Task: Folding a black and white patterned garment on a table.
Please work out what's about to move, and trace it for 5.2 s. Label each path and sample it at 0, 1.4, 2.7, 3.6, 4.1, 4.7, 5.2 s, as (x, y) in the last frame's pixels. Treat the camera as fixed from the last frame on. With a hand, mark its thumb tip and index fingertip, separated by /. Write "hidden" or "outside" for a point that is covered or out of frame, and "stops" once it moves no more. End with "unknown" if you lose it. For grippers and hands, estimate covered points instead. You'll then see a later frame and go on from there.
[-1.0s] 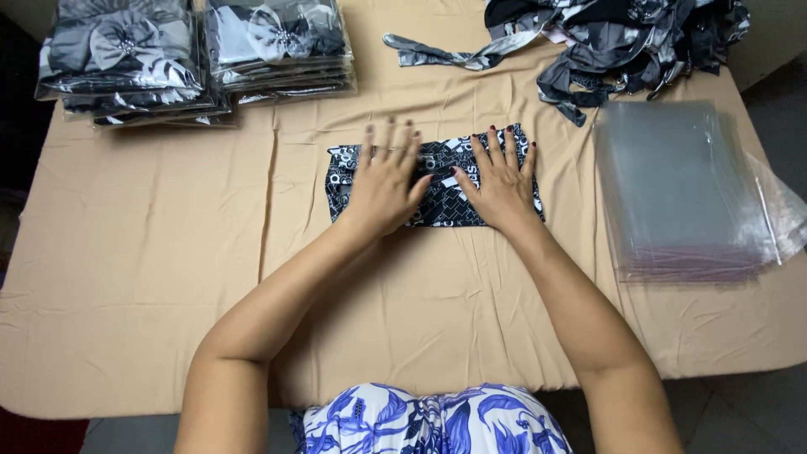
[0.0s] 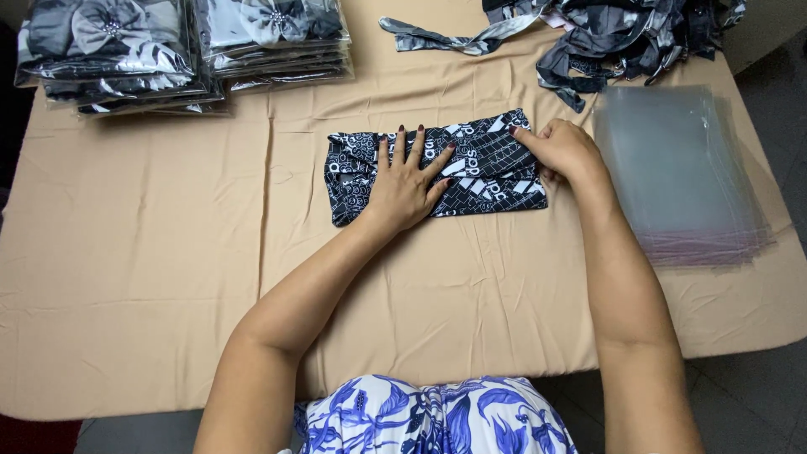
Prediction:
black and white patterned garment: (441, 169) (388, 172) (376, 181) (385, 175) (380, 167) (398, 139) (440, 185)
left hand: (451, 180)/(451, 145) (331, 110)/(374, 100) (361, 112)/(358, 71) (386, 175)/(366, 132) (407, 225)/(415, 165) (370, 110)/(369, 110) (371, 155)/(374, 137)
right hand: (512, 128)/(538, 152) (370, 147)/(372, 102) (378, 169)/(392, 131) (388, 159)/(394, 127) (470, 135)/(456, 119) (463, 134)/(457, 103) (494, 154)/(491, 140)

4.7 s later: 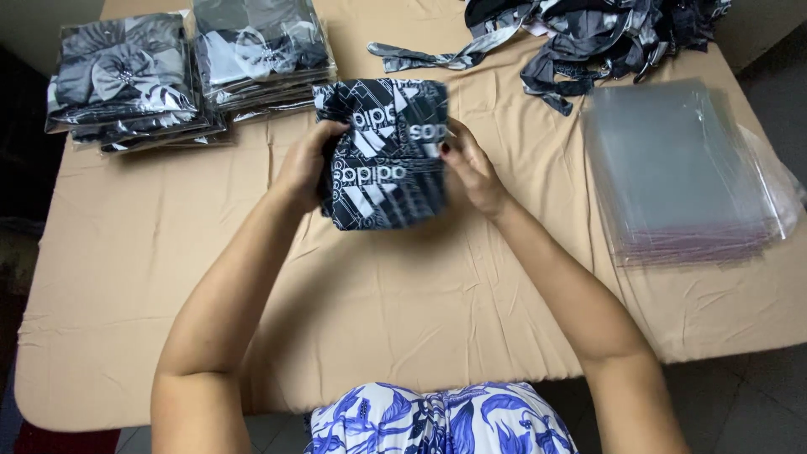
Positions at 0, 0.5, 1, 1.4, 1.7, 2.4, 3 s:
black and white patterned garment: (382, 155) (431, 196) stops
left hand: (353, 130)/(356, 130) (362, 172)/(365, 155) (380, 174)/(386, 174) (382, 177)/(386, 179) (387, 174)/(388, 179) (378, 168)/(375, 178) (388, 184)/(369, 151)
right hand: (439, 146)/(434, 117) (481, 162)/(478, 149) (473, 163)/(470, 156) (469, 165)/(466, 165) (463, 166)/(465, 170) (478, 162)/(477, 166) (469, 168)/(484, 136)

